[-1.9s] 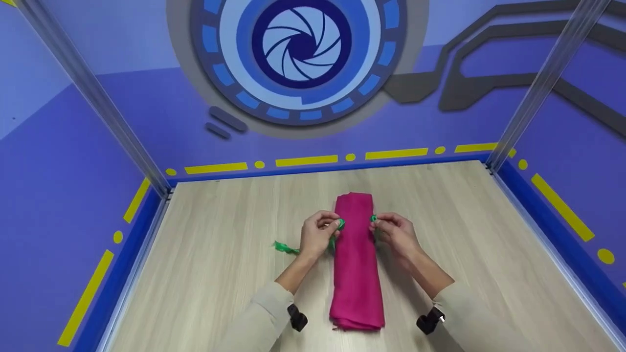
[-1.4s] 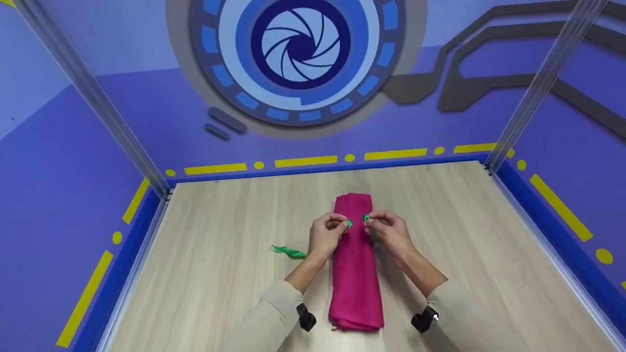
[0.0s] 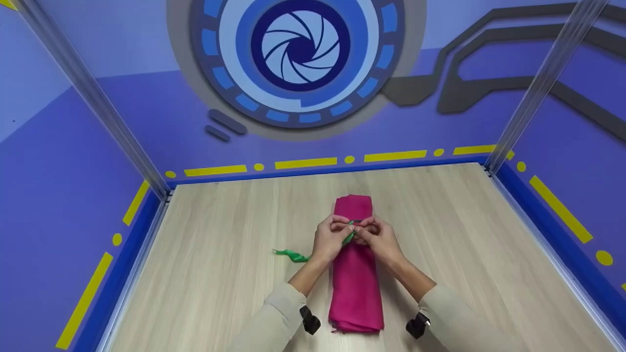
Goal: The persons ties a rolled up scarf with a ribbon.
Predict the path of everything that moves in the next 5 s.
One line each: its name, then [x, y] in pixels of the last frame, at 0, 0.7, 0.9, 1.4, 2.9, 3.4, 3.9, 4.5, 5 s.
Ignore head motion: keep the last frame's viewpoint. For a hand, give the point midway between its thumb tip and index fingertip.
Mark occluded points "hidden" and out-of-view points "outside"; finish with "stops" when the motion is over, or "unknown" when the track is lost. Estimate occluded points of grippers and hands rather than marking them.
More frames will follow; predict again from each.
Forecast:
left hand: [354, 227] [358, 231] [356, 231] [346, 232] [328, 242] [324, 241] [319, 244] [311, 249] [304, 253]
right hand: [361, 230] [359, 234] [362, 235] [371, 235] [384, 242] [390, 243] [399, 239] [407, 249] [408, 252]

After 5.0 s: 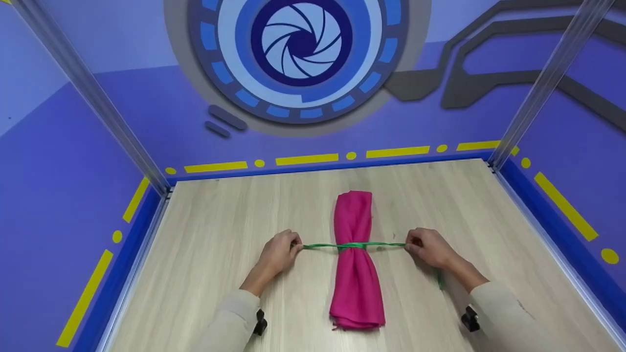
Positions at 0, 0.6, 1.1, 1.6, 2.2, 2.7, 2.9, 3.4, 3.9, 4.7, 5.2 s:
left hand: [305, 250] [304, 249] [304, 248] [304, 249] [304, 248] [310, 248] [311, 246] [313, 246] [330, 248] [336, 246] [334, 242]
right hand: [410, 250] [411, 246] [411, 247] [411, 247] [410, 247] [406, 243] [406, 244] [402, 242] [396, 248] [383, 244] [380, 243]

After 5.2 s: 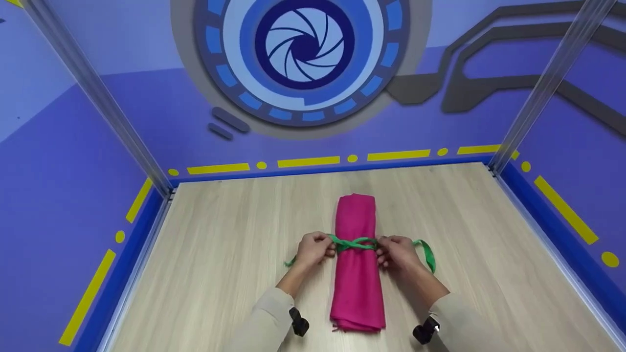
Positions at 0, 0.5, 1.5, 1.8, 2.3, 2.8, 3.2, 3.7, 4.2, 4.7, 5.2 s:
left hand: [335, 244] [336, 234] [337, 229] [340, 227] [340, 229] [338, 231] [350, 228] [355, 228] [360, 232] stops
right hand: [381, 245] [385, 238] [389, 224] [389, 223] [391, 226] [391, 228] [383, 223] [375, 222] [368, 224] [363, 228] [362, 230]

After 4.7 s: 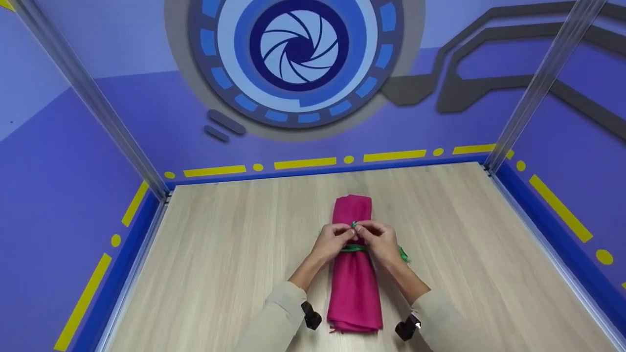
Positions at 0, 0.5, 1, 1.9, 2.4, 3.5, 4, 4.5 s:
left hand: [360, 236] [359, 233] [356, 231] [357, 233] [349, 229] [339, 232] stops
right hand: [360, 229] [358, 231] [361, 231] [359, 233] [364, 231] [374, 230] [370, 229] [366, 232]

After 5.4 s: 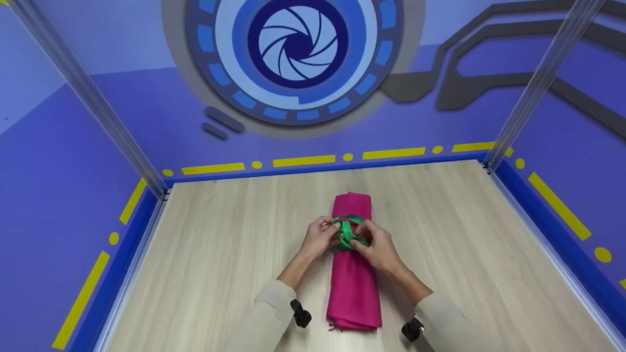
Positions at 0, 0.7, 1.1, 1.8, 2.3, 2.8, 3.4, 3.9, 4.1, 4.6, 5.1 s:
left hand: [342, 228] [344, 231] [343, 230] [342, 228] [341, 227] [337, 223] [334, 227] [330, 231] [328, 234] [317, 233] [303, 235]
right hand: [356, 241] [355, 240] [359, 241] [367, 233] [369, 239] [373, 236] [378, 235] [381, 235] [384, 236] [388, 235] [399, 238]

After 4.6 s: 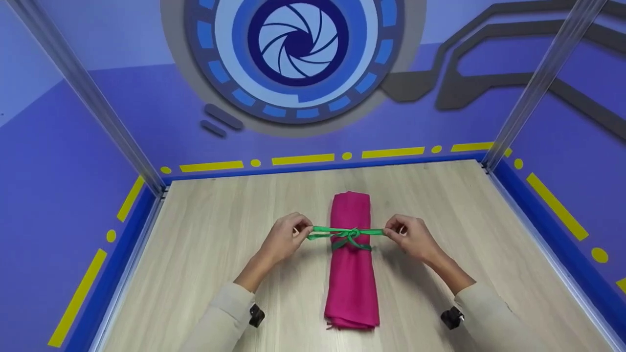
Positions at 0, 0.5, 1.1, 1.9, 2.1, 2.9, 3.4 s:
green ribbon: [350, 235] [350, 236] [347, 244] stops
left hand: [316, 232] [302, 234] [293, 245] [288, 254] stops
right hand: [387, 235] [397, 237] [406, 249] [410, 255] stops

